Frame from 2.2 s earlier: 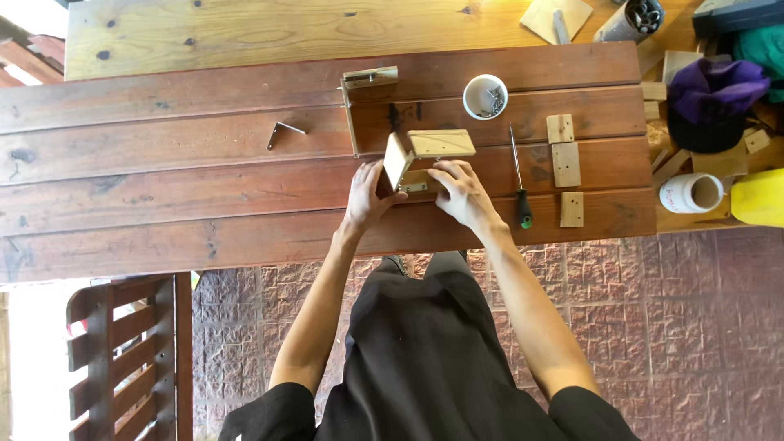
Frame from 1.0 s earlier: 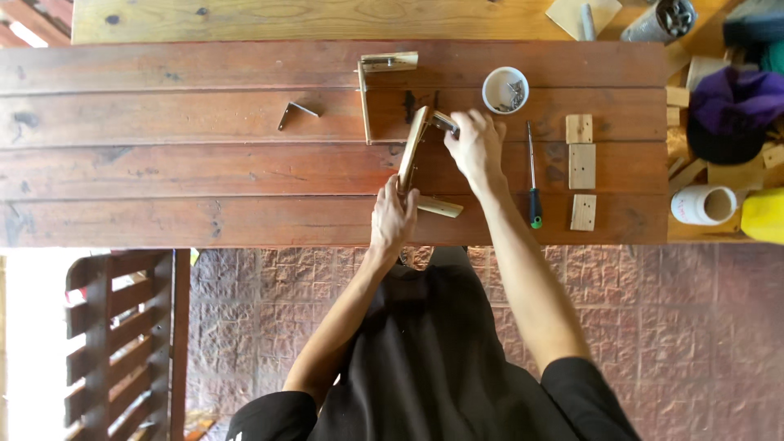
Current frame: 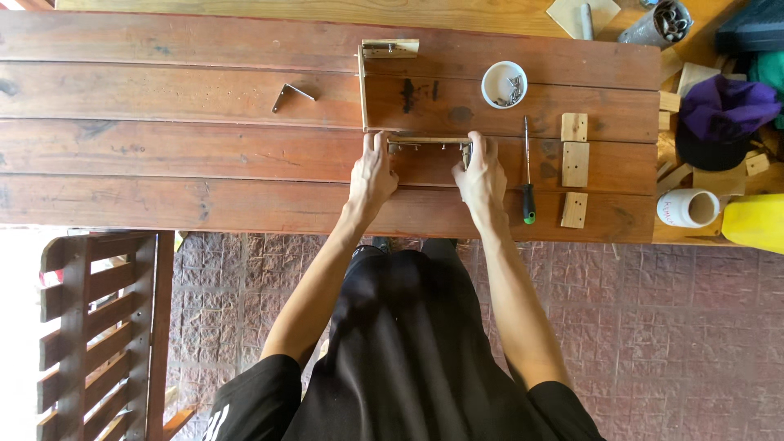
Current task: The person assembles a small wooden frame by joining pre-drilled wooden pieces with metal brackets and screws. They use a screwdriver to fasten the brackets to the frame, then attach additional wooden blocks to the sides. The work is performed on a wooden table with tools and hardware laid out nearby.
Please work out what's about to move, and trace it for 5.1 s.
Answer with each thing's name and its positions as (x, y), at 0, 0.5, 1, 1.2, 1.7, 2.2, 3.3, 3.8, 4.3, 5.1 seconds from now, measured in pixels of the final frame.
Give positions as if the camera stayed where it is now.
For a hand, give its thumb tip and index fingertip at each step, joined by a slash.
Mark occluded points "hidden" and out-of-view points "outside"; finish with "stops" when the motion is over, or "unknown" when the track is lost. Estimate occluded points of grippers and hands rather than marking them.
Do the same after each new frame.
L-shaped wooden frame section: (364, 69) (364, 69) (364, 69) (364, 69) (364, 69) (364, 69) (364, 69) (364, 69) (354, 95) (339, 161)
left hand: (389, 176)/(387, 138) (404, 152)/(403, 137) (404, 148)/(408, 136) (407, 150)/(409, 138) (406, 189)/(372, 152) (391, 186)/(382, 154) (382, 206)/(371, 169) (364, 69)/(344, 45) (346, 81)/(344, 76) (390, 166)/(378, 147)
right hand: (462, 168)/(469, 136) (457, 152)/(463, 140) (457, 150)/(457, 141) (455, 152)/(459, 141) (458, 185)/(485, 160) (458, 190)/(473, 168) (466, 201)/(486, 178) (474, 197)/(482, 181) (478, 199)/(485, 185) (472, 178)/(482, 164)

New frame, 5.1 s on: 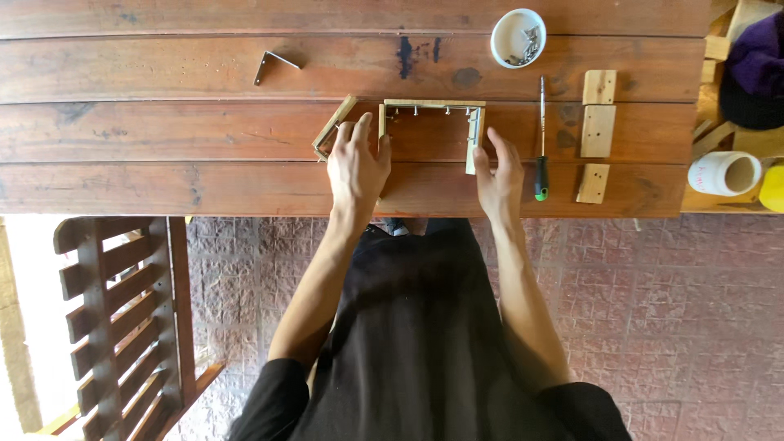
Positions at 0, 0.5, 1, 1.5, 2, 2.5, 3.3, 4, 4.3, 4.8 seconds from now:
U-shaped wooden frame section: (432, 104) (433, 104) (433, 98) (426, 43) (424, 8) stops
L-shaped wooden frame section: (325, 145) (349, 179) (349, 179) (349, 179) (349, 179) (349, 179) (354, 165) (391, 153) stops
left hand: (385, 142)/(371, 121) (387, 127)/(369, 108) (384, 116)/(388, 92) (376, 68)/(379, 50) (373, 34)/(379, 13) (359, 40)/outside (344, 165)/(335, 146) (382, 157)/(369, 123) stops
right hand: (477, 151)/(490, 134) (473, 125)/(488, 110) (474, 117)/(473, 100) (466, 62)/(464, 43) (470, 19)/(465, 7) (474, 28)/(484, 10) (412, 189)/(407, 181) (452, 157)/(459, 146) stops

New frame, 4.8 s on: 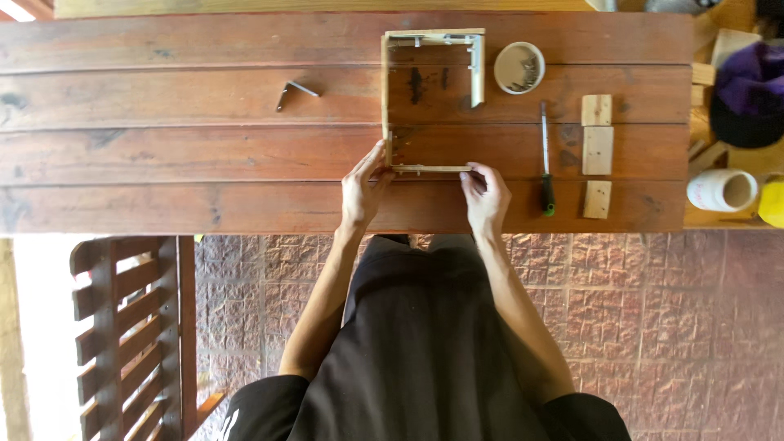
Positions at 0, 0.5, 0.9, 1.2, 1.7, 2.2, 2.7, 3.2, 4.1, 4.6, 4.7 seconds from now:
L-shaped wooden frame section: (408, 168) (401, 170) (409, 171) (414, 156) (407, 137) stops
metal L-bracket: (292, 86) (292, 86) (292, 86) (292, 86) (292, 86) (292, 86) (292, 86) (292, 86) (301, 89) (403, 179) (425, 176)
left hand: (393, 173)/(383, 142) (388, 183)/(371, 150) (400, 180)/(386, 150) (405, 163)/(392, 135) (397, 145)/(382, 118) (401, 146)/(374, 96) (394, 165)/(367, 118) (398, 183)/(370, 152) (296, 98)/(302, 95) (395, 191)/(390, 187) (426, 190)/(418, 187)
right hand: (463, 176)/(469, 166) (460, 178)/(469, 161) (461, 176)/(466, 163) (468, 166)/(471, 153) (459, 146)/(464, 132) (449, 144)/(487, 95) (458, 158)/(493, 118) (465, 170)/(486, 135) (475, 175)/(486, 149) (470, 198)/(469, 187) (456, 214)/(456, 194)

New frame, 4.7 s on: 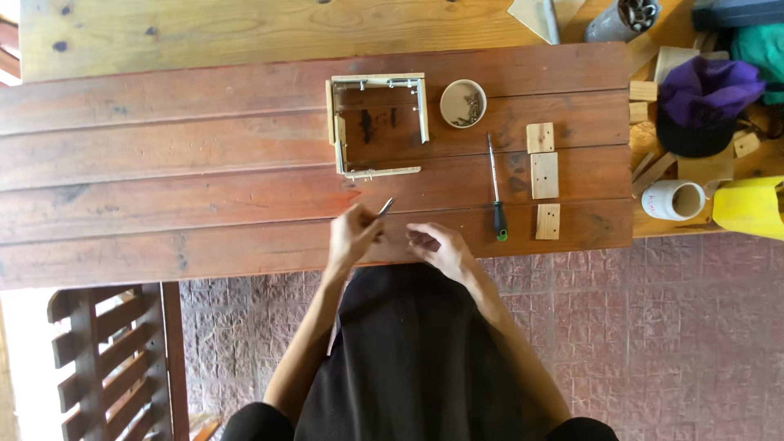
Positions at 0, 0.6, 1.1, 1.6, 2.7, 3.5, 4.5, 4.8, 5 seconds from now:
metal L-bracket: (382, 211) (401, 212) (407, 212) (407, 212) (397, 211) (399, 207) (418, 214) stops
small drilled wooden block: (548, 222) (548, 222) (548, 222) hidden (547, 215) (428, 216) stops
left hand: (384, 223)/(377, 220) (409, 225)/(403, 199) (411, 219)/(414, 211) (407, 216)/(410, 211) (402, 219)/(404, 216) (408, 220)/(409, 216) (417, 220)/(414, 208) stops
right hand: (411, 247)/(410, 228) (424, 224)/(422, 219) (496, 210)/(494, 205) (528, 194)/(546, 182) (532, 220)/(555, 212) (434, 234)/(441, 204) (437, 232)/(440, 217) (436, 228)/(439, 210) (436, 227)/(436, 212)

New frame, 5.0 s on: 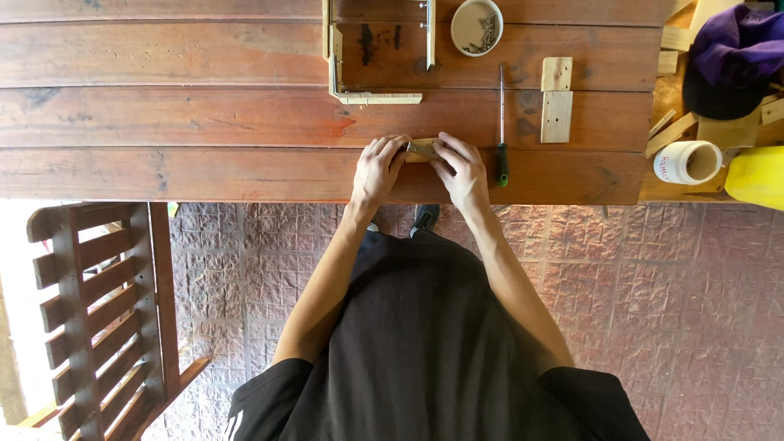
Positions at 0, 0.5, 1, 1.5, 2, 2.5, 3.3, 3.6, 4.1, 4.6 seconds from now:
small metal screw: hidden hidden hidden hidden hidden (442, 114) (432, 144) (422, 142) stops
right hand: (432, 164)/(434, 147) (432, 163)/(432, 144) (432, 163)/(433, 144) (490, 30)/(494, 24) (491, 39)/(489, 37) (446, 116)/(440, 108) (435, 155)/(436, 146) (429, 159)/(425, 148) (433, 148)/(428, 142) (423, 145)/(425, 142)

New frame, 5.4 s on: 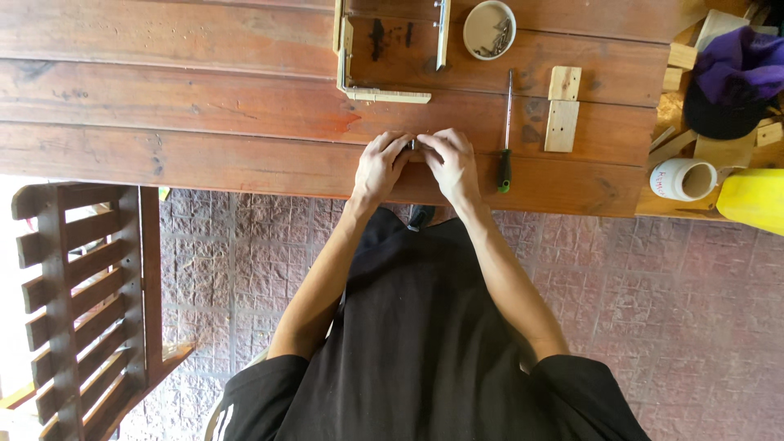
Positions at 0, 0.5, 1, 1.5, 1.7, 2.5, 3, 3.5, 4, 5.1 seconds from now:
screwdriver with black and green handle: (506, 141) (506, 141) (499, 156) (475, 159) (465, 151) (412, 140) (428, 141) hidden hidden hidden
right hand: (422, 152)/(418, 143) (454, 159)/(459, 150) (510, 184)/(513, 175) (493, 172)/(498, 162) (489, 160)/(483, 153) (437, 145)/(446, 150) (453, 141)/(461, 146) (446, 133)/(450, 139) (456, 136)/(460, 144) (424, 125)/(434, 127)

